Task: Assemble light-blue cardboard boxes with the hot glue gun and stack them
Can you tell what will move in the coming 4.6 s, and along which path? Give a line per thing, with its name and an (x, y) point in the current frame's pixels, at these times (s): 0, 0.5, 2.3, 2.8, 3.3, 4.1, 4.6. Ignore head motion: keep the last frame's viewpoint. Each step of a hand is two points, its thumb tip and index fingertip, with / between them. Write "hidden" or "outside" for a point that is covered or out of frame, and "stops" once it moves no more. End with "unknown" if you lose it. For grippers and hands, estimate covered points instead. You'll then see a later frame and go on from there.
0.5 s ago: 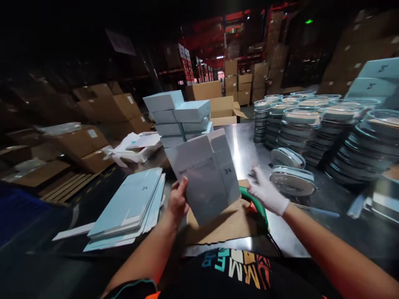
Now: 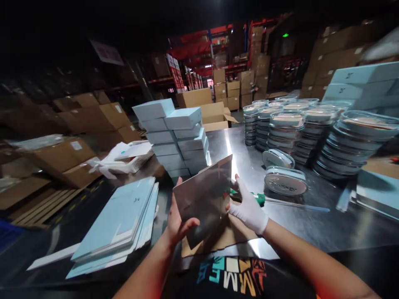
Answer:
green hot glue gun: (254, 199) (254, 199) hidden (255, 190) (251, 202) stops
light-blue cardboard box: (203, 199) (201, 212) (213, 215) (212, 215) (221, 214) (216, 216) (197, 166)
left hand: (195, 220)/(185, 182) (203, 215)/(182, 188) (212, 206)/(201, 193) (199, 200)/(193, 189) (207, 204)/(202, 191) (213, 222)/(210, 202) (185, 196)/(170, 173)
right hand: (219, 205)/(228, 174) (216, 214)/(214, 184) unknown

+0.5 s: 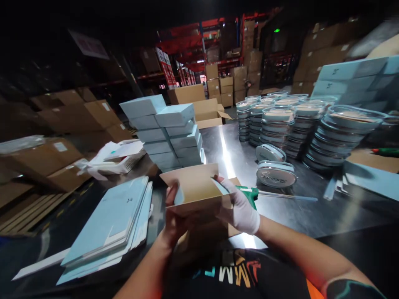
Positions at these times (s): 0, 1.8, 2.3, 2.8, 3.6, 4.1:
green hot glue gun: (249, 194) hidden (247, 184) (244, 195) stops
light-blue cardboard box: (196, 208) (208, 209) (207, 209) (215, 208) (211, 210) (191, 163)
left hand: (199, 210)/(176, 185) (206, 201)/(195, 188) (193, 196)/(187, 185) (201, 199)/(196, 187) (208, 216)/(204, 197) (180, 192)/(164, 171)

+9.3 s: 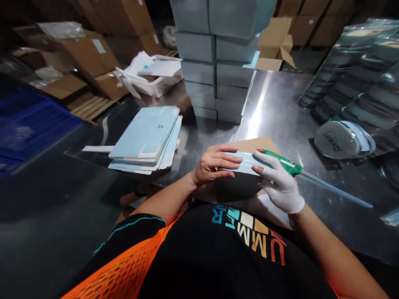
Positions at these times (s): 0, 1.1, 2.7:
light-blue cardboard box: (237, 174) outside outside
light-blue cardboard box: (147, 131) hidden (297, 178)
left hand: (234, 177)/(238, 171) outside unknown
right hand: (258, 178)/(251, 169) (299, 177)/(299, 162) (288, 203)/(263, 156)

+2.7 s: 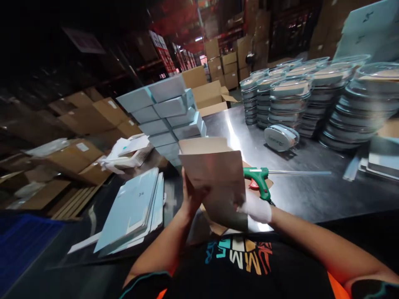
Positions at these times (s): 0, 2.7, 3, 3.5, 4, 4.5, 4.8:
light-blue cardboard box: (213, 183) (191, 191) (202, 187) (195, 190) (214, 185) (187, 139) (217, 163)
bundle of oval lids: (281, 138) (281, 138) (281, 138) (281, 138) (281, 138) (279, 138) (272, 141)
right hand: (229, 200)/(217, 175) (254, 172)/(257, 183) (235, 163)/(231, 153) (231, 189)/(227, 175) (225, 195)/(216, 175) (281, 140)/(291, 137) (280, 146)/(282, 133)

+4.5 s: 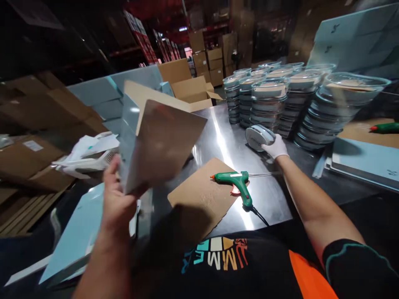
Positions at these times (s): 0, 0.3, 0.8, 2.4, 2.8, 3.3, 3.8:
green hot glue gun: (235, 182) (235, 182) (235, 182) (241, 166) (199, 194) (229, 176) (233, 201)
light-blue cardboard box: (159, 140) (196, 166) (213, 201) (193, 201) (191, 202) (188, 200) (196, 202)
bundle of oval lids: (260, 138) (251, 142) hidden hidden hidden hidden hidden
left hand: (155, 185)/(116, 158) (180, 194)/(169, 175) (207, 219)/(202, 201) (177, 201)/(178, 187) (188, 201)/(183, 188) (172, 200)/(174, 187) (179, 203)/(182, 189)
right hand: (261, 140)/(271, 137) (259, 147)/(261, 134) (220, 244)/(200, 190) (232, 186)/(231, 175) (206, 205)/(208, 203) (231, 175)/(230, 184) unknown

